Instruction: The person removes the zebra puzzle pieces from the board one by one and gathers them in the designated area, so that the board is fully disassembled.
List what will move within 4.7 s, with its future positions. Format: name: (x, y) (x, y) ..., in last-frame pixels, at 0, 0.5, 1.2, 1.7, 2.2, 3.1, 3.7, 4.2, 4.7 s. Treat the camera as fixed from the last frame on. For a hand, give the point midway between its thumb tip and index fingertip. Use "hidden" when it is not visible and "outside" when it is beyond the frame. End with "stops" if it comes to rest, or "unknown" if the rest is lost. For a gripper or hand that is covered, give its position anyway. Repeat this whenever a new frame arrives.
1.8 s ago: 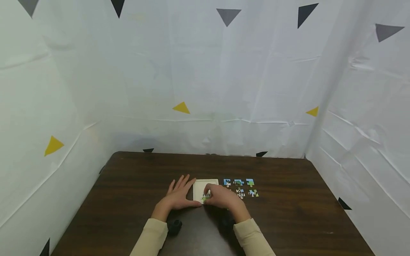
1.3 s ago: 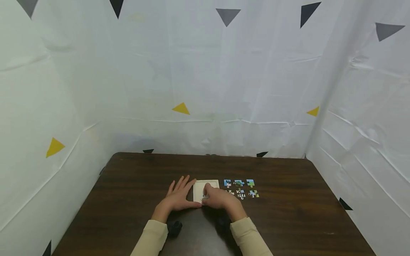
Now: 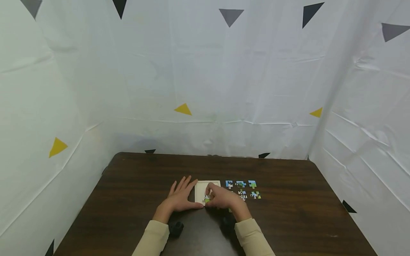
grass edge puzzle piece with zebra legs: (208, 200) (207, 198) (206, 195) (217, 195) (235, 199) (245, 207) (244, 207) (244, 207) hidden
right hand: (208, 197) (208, 196) (206, 192) (217, 191) (233, 197) (248, 202) (247, 204) (243, 196) (220, 194)

